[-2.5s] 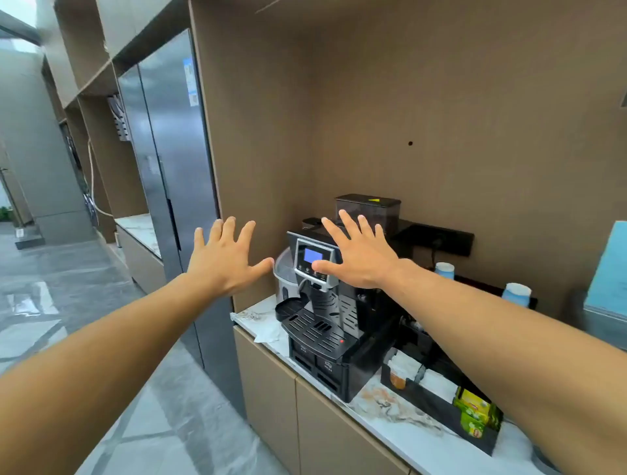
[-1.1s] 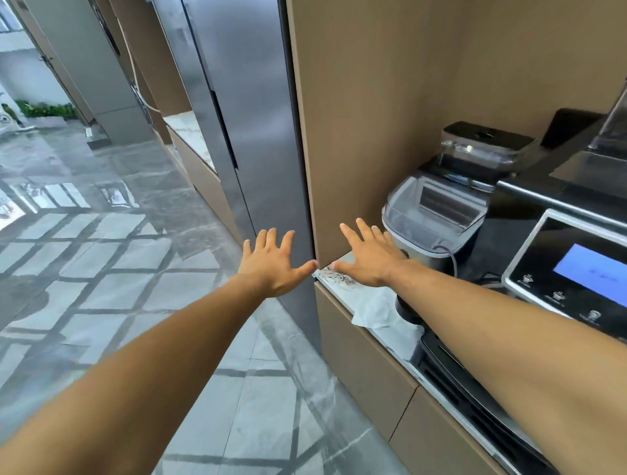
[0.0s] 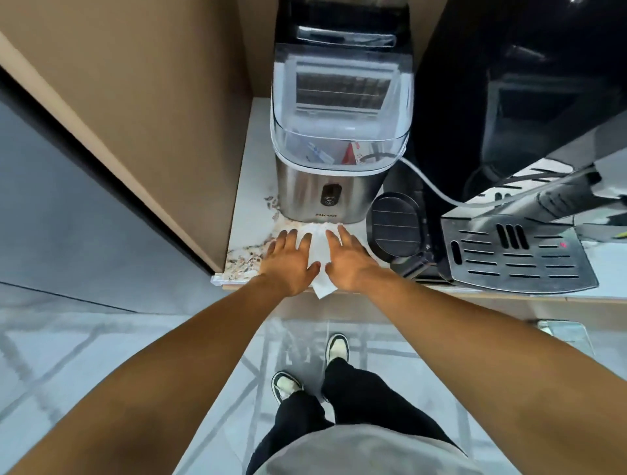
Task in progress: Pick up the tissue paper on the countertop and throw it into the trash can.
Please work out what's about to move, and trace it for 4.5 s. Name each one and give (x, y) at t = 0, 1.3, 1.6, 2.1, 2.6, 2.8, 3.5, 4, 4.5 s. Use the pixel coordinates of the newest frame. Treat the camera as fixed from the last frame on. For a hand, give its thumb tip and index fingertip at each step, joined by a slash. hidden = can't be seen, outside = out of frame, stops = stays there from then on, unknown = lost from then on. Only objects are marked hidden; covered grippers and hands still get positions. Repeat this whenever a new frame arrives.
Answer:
white tissue paper: (318, 255) (319, 271) (320, 271) (332, 298) (392, 324) (442, 346) outside outside outside
left hand: (317, 263)/(306, 233) (283, 269)/(297, 257) (286, 269)/(297, 258) (304, 293)/(314, 287) (379, 315)/(388, 312) (432, 337)/(438, 337) outside outside outside
right hand: (331, 264)/(333, 229) (344, 263)/(341, 263) (345, 266)/(343, 266) (370, 295)/(369, 299) (455, 330)/(454, 338) (520, 365)/(515, 372) outside outside outside

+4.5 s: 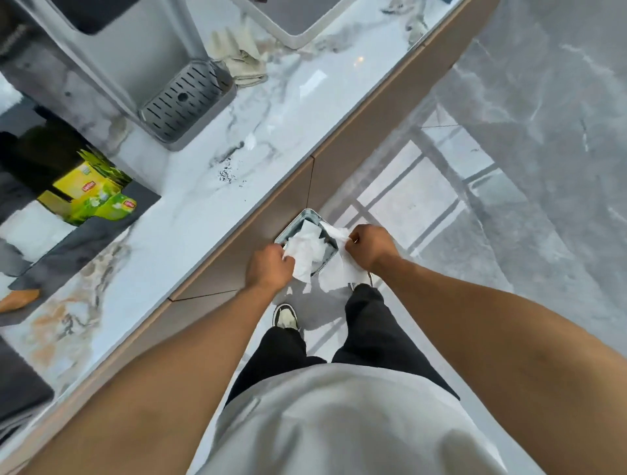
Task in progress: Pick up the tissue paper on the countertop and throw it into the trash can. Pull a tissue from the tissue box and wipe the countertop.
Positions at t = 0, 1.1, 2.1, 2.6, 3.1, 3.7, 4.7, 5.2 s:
left hand: (286, 260)/(282, 269) (304, 256)/(304, 256) (302, 248)/(286, 253) (304, 248)/(276, 251) (284, 218)/(245, 225) (245, 73)/(180, 64) outside outside
right hand: (355, 244)/(353, 247) (323, 233)/(322, 235) (308, 239)/(309, 228) (315, 226)/(311, 210) (313, 186)/(306, 161) (299, 49)/(295, 14) outside outside

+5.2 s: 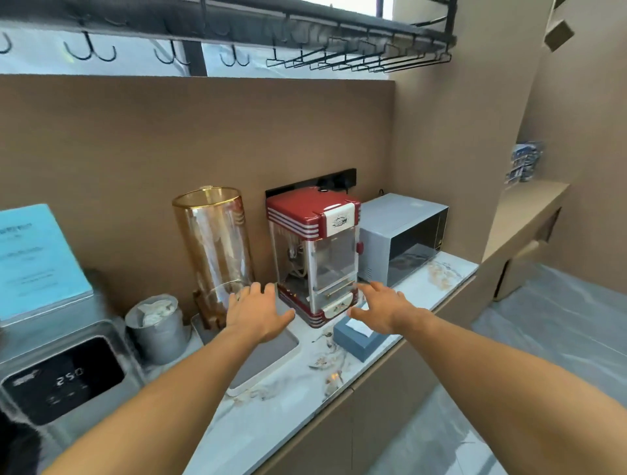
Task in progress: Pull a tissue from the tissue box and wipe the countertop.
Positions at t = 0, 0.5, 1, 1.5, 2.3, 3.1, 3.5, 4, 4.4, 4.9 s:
white tissue paper: (360, 326) (360, 326) (360, 326) (360, 326) (363, 313) (326, 337) (279, 393) outside outside outside
left hand: (295, 308)/(272, 287) (357, 296)/(335, 283) (370, 317)/(352, 308) (368, 325)/(351, 316) (348, 316)/(347, 317) (318, 353)/(316, 358) (273, 424)/(272, 431) outside outside outside
right hand: (349, 307)/(357, 283) (394, 306)/(400, 290) (381, 306)/(387, 295) (374, 313)/(378, 301) (375, 303)/(374, 303) (336, 320)/(331, 322) (289, 371)/(284, 372) (216, 456)/(210, 457) (207, 472)/(201, 469) outside

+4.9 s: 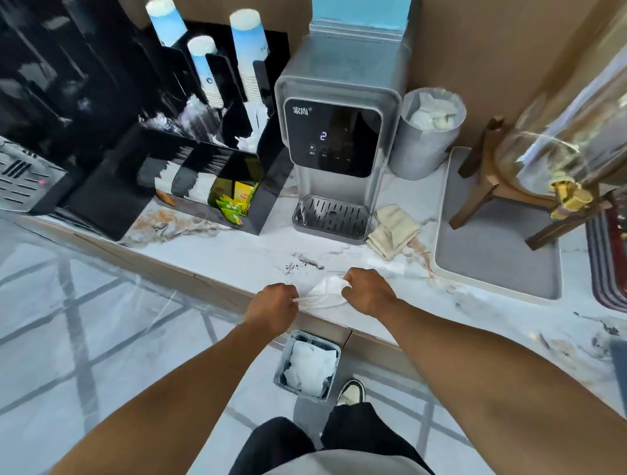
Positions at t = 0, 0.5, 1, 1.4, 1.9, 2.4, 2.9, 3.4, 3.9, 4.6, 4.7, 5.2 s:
white tissue paper: (322, 293) (328, 272) (319, 276) (321, 272) (320, 263) (317, 258) (292, 250) (300, 260) (301, 275) (293, 252) (276, 264) (269, 253)
left hand: (291, 303)/(294, 304) (306, 294)/(308, 288) (283, 281)/(282, 275) (262, 259)/(269, 243) (264, 258)/(271, 242) (268, 262)/(272, 242) (266, 259)/(271, 242) (264, 257)/(271, 242) stops
right hand: (347, 287)/(347, 283) (341, 269)/(354, 260) (330, 287)/(332, 280) (337, 284)/(335, 262) (338, 267)/(336, 269) (332, 258)/(335, 249) (300, 250)/(297, 252) (312, 252)/(308, 255) (315, 273)/(308, 274) (300, 253)/(295, 256) (290, 264)/(285, 268) (278, 258)/(276, 261)

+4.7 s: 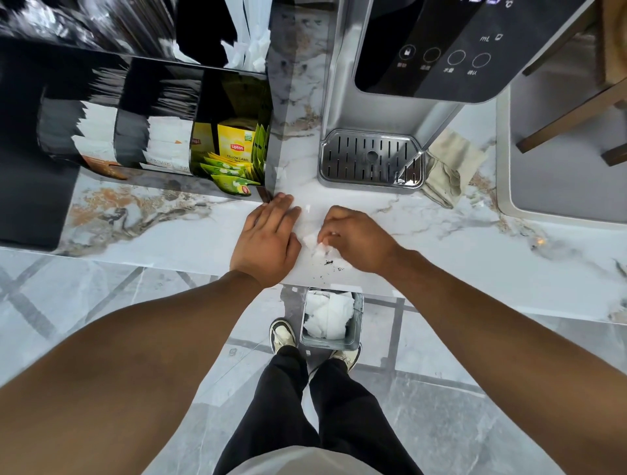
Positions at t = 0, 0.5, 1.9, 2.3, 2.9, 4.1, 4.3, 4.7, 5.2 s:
white tissue paper: (318, 245) (304, 231) (348, 261) (320, 253) (322, 275) (327, 228) (306, 245) (325, 244) (360, 216)
right hand: (331, 238)/(324, 244) (313, 232)/(310, 236) (361, 247)/(352, 247) (338, 244)/(329, 247) (325, 261)/(314, 271) (340, 225)/(325, 224) (328, 255)/(310, 253) (339, 242)/(324, 243) (378, 216)/(361, 213)

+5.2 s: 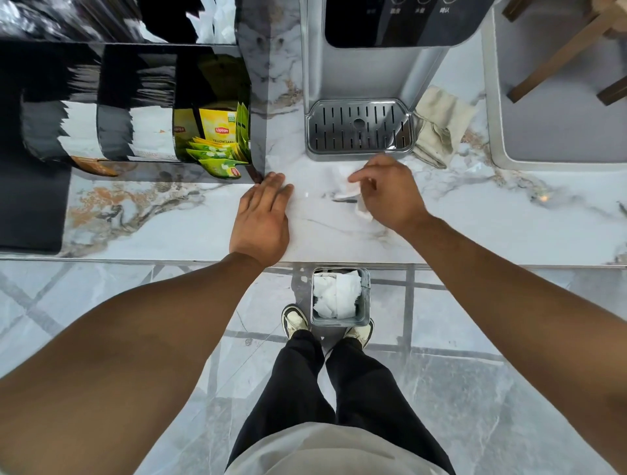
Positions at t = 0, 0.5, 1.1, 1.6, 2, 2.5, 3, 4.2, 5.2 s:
white tissue paper: (353, 186) (332, 207) (334, 259) (342, 234) (334, 278) (346, 266) (349, 185) (332, 242) (338, 305)
left hand: (278, 214)/(285, 188) (276, 213)/(286, 188) (273, 213)/(284, 190) (271, 215)/(283, 190) (271, 216)/(282, 191) (272, 216)/(283, 191) (272, 217)/(283, 192) (284, 219)/(289, 204) (303, 280)/(314, 280)
right hand: (371, 183)/(353, 183) (346, 205)/(332, 204) (340, 235)/(330, 245) (357, 227)/(345, 230) (354, 270)/(341, 273) (363, 266)/(355, 265) (371, 202)/(355, 185) (355, 247)/(337, 239) (356, 308)/(374, 315)

